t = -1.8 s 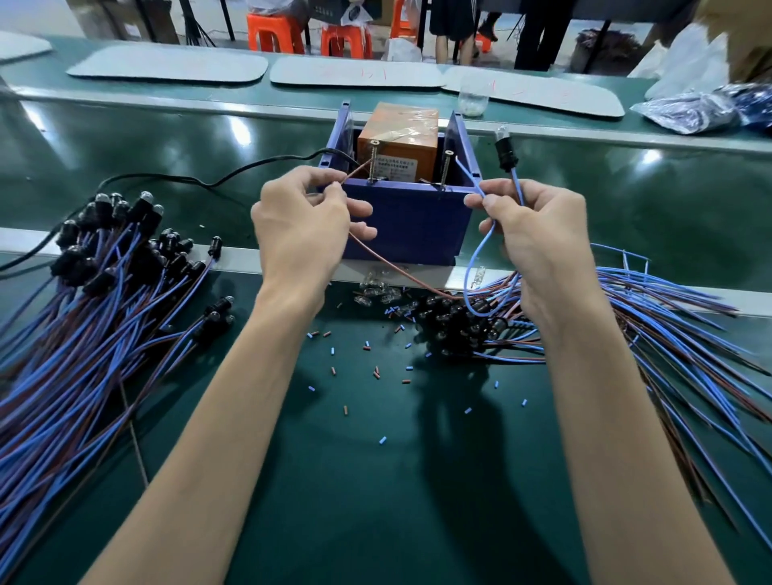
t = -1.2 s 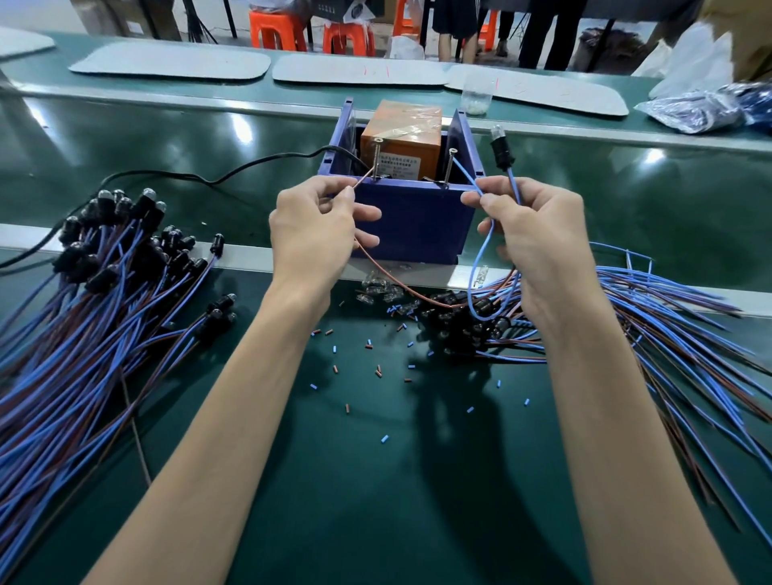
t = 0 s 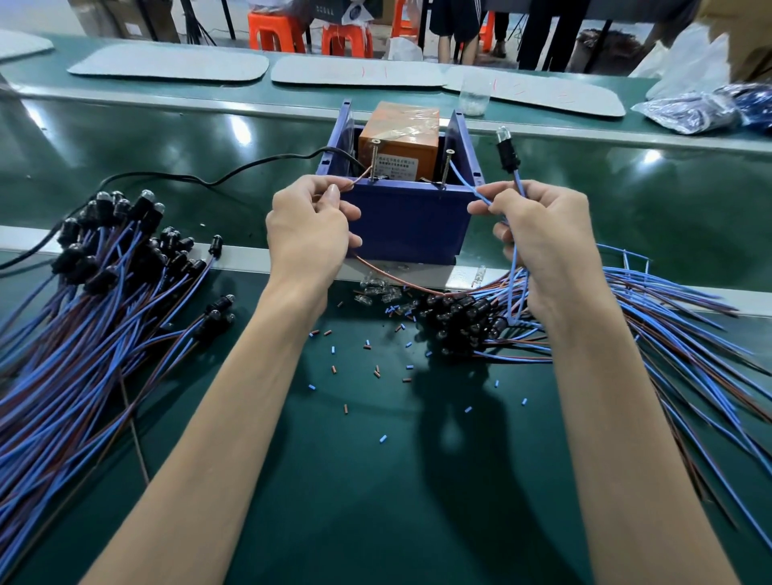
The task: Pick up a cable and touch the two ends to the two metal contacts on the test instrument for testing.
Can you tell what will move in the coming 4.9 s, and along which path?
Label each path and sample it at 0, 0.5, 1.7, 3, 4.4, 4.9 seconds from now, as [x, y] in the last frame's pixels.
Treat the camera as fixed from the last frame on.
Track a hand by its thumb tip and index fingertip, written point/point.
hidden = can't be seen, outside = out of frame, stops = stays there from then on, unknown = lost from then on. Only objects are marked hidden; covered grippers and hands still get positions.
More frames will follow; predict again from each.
blue and brown cable with black socket: [508, 156] [500, 162] [507, 156] [478, 162] [514, 167] [501, 175]
small clear glass bulb: [503, 134] [494, 142] [501, 136] [468, 143] [508, 150] [494, 158]
left hand: [323, 187]/[350, 183] [331, 187]/[351, 182] [326, 189]/[355, 188] [341, 194]/[373, 183] [315, 178]/[332, 154] [335, 192]/[343, 163]
right hand: [495, 203]/[475, 193] [492, 207]/[476, 196] [491, 201]/[478, 195] [483, 206]/[455, 197] [499, 211]/[486, 194] [487, 210]/[481, 201]

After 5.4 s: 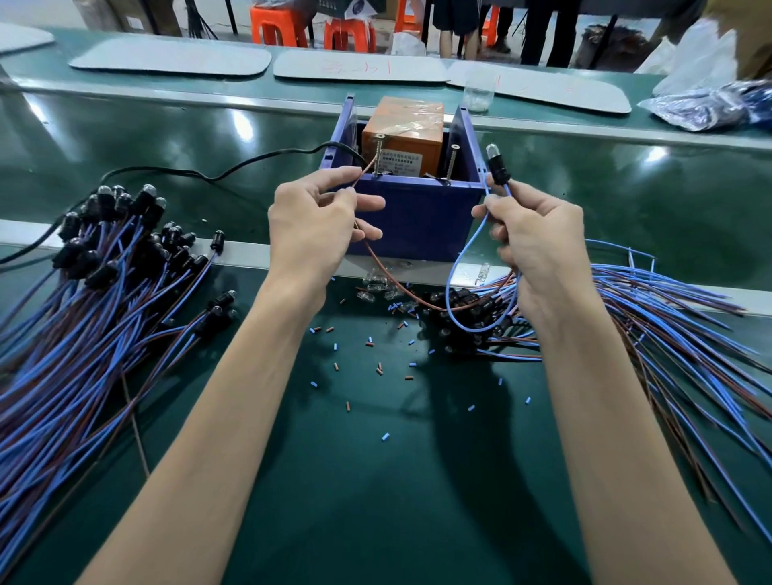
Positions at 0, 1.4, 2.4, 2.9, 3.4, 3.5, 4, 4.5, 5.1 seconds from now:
blue and brown cable with black socket: [498, 170] [513, 169] [496, 173] [509, 172] [475, 159] [457, 168] [495, 135] [394, 363] [391, 379]
small clear glass bulb: [492, 151] [511, 147] [491, 151] [506, 150] [476, 133] [457, 142] [518, 123] [452, 276] [407, 380]
left hand: [344, 191]/[359, 169] [306, 186]/[334, 167] [314, 192]/[353, 180] [319, 192]/[361, 184] [433, 174]/[444, 179] [446, 165]/[460, 174] [464, 131]/[473, 126] [402, 369]/[393, 373] [397, 383]/[391, 384]
right hand: [488, 198]/[480, 184] [497, 191]/[485, 185] [484, 202]/[465, 192] [493, 198]/[477, 189] [452, 178]/[434, 192] [434, 190]/[418, 201] [464, 158]/[436, 189] [404, 346]/[419, 390] [408, 372]/[411, 391]

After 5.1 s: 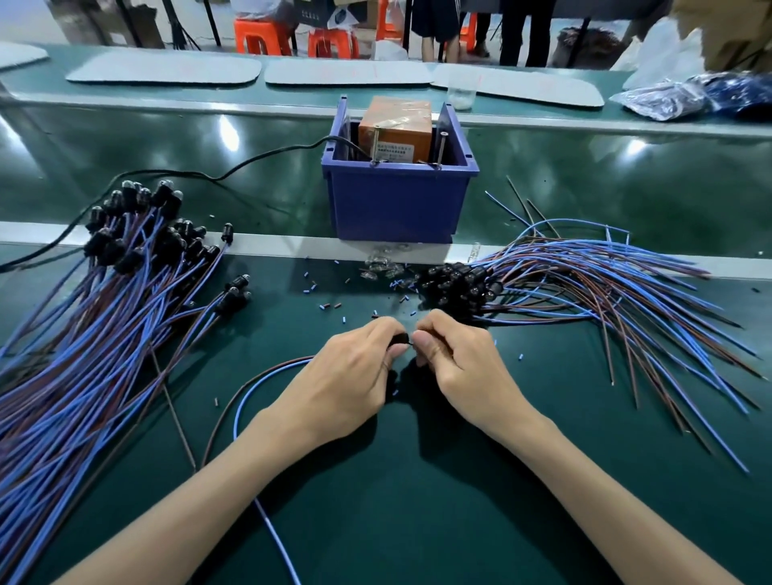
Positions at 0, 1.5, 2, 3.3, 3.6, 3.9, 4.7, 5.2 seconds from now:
blue and brown cable with black socket: [399, 340] [369, 310] [371, 309] [385, 334] [385, 331] [384, 328] [392, 329] [401, 330]
small clear glass bulb: [414, 340] [370, 265] [387, 303] [399, 332] [398, 328] [401, 327] [407, 325] [422, 325]
left hand: [405, 341]/[399, 346] [371, 302]/[376, 319] [371, 307]/[380, 316] [390, 331]/[401, 346] [388, 327]/[398, 342] [392, 325]/[401, 336] [393, 329]/[389, 344] [410, 343]/[412, 331]
right hand: [414, 333]/[418, 349] [381, 274]/[367, 264] [389, 308]/[386, 296] [413, 327]/[407, 336] [395, 326]/[399, 331] [395, 315]/[413, 332] [414, 313]/[414, 330] [422, 314]/[420, 325]

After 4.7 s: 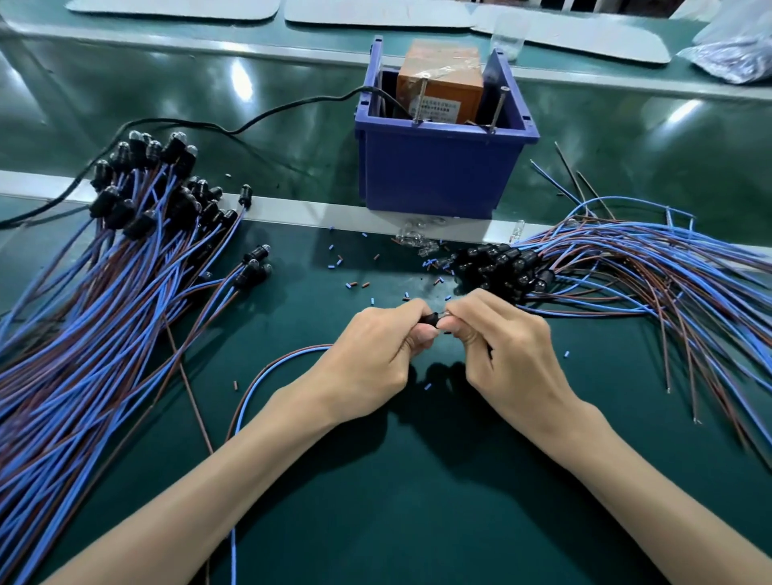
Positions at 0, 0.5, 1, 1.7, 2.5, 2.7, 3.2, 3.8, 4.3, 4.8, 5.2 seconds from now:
blue and brown cable with black socket: [428, 320] [438, 321] [440, 315] [438, 334] [444, 319] [445, 322] [438, 329] [437, 331] [439, 338] [432, 333] [445, 334]
small clear glass bulb: [445, 316] [460, 316] [463, 310] [454, 337] [456, 322] [457, 322] [455, 329] [451, 331] [451, 338] [444, 336] [457, 333]
left hand: [429, 319]/[426, 339] [448, 337]/[450, 324] [445, 327]/[437, 317] [438, 334]/[416, 344] [448, 319]/[442, 337] [442, 321]/[444, 335] [444, 328]/[442, 337] [442, 332]/[432, 344] [440, 338]/[435, 353] [431, 318]/[421, 353] [447, 328]/[429, 354]
right hand: [454, 303]/[451, 322] [463, 305]/[458, 316] [466, 305]/[459, 310] [482, 342]/[463, 341] [464, 320]/[460, 314] [467, 318]/[462, 312] [464, 325]/[458, 317] [454, 330]/[442, 333] [451, 326]/[464, 347] [445, 328]/[459, 355] [460, 323]/[479, 344]

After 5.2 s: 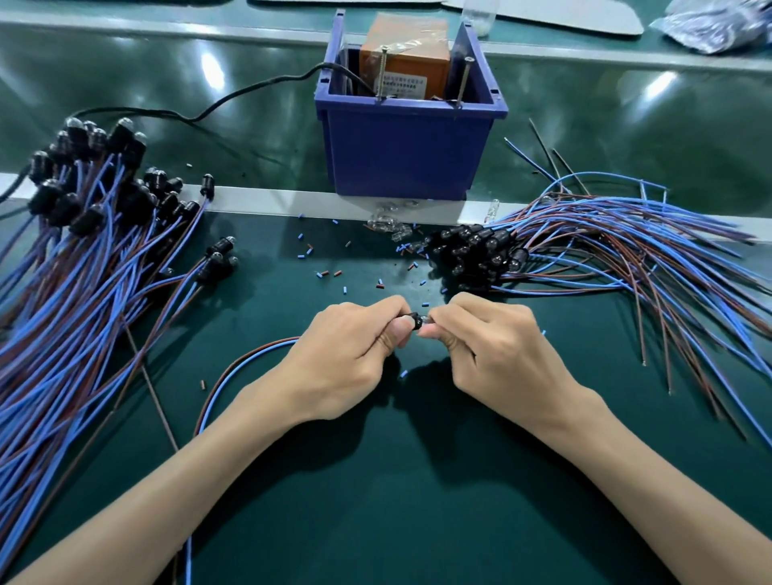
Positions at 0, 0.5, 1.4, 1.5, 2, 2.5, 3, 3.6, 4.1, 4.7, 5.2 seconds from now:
blue and brown cable with black socket: [413, 321] [412, 324] [406, 331] [406, 331] [409, 324] [411, 329] [412, 314] [431, 282] [459, 329] [438, 290] [427, 257]
small clear glass bulb: [427, 320] [425, 322] [416, 333] [416, 332] [422, 321] [421, 327] [431, 312] hidden hidden hidden hidden
left hand: [414, 315]/[397, 343] [415, 318]/[398, 340] [410, 324]/[392, 353] [412, 323]/[388, 351] [413, 312]/[398, 341] [412, 322]/[399, 347] [410, 317]/[409, 325] [451, 296]/[468, 291] [465, 320]/[488, 320] [433, 304]/[464, 305] [420, 247]/[458, 288]
right hand: [429, 309]/[450, 330] [425, 312]/[448, 335] [425, 325]/[444, 349] [425, 327]/[444, 352] [431, 316]/[427, 317] [423, 321]/[430, 338] [444, 294]/[457, 332] [396, 332]/[393, 337] [441, 331]/[418, 335] [423, 326]/[408, 350] [419, 296]/[390, 295]

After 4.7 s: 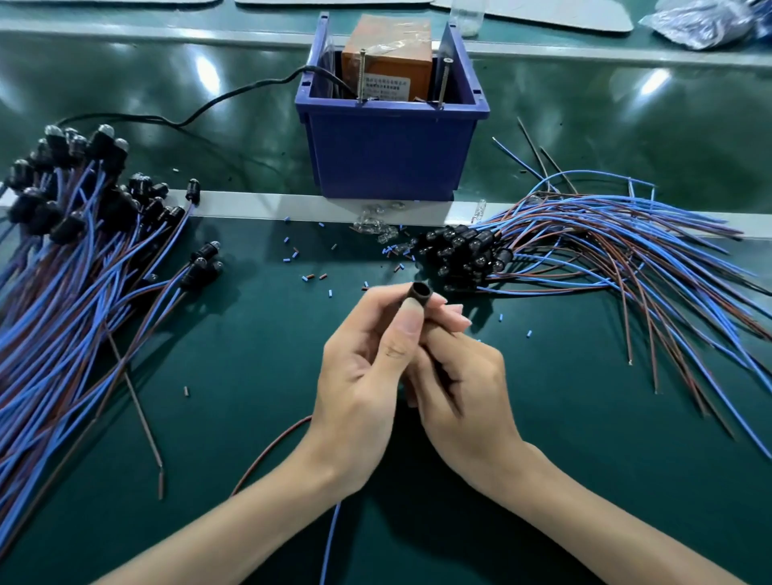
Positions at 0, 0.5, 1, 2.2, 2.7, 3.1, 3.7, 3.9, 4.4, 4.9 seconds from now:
blue and brown cable with black socket: [419, 293] [409, 260] [402, 270] [428, 268] [428, 294] [404, 282] [395, 273] [398, 262] [397, 273] [396, 286]
small clear glass bulb: hidden hidden hidden hidden hidden [468, 229] [437, 257] [437, 252] [419, 269] [419, 278]
left hand: [411, 308]/[443, 308] [400, 250]/[438, 290] [397, 267]/[451, 301] [425, 264]/[455, 284] [441, 299]/[436, 253] [424, 289]/[410, 245] [437, 297]/[401, 258] [434, 295]/[435, 250] [411, 273]/[419, 268] [416, 292]/[413, 296]
right hand: [406, 329]/[390, 353] [403, 299]/[375, 298] [408, 302]/[384, 296] [431, 279]/[405, 261] [432, 281]/[411, 284] [467, 231]/[470, 207] [441, 251]/[447, 233] [441, 257]/[444, 222] [424, 275]/[418, 240] [416, 272]/[417, 267]

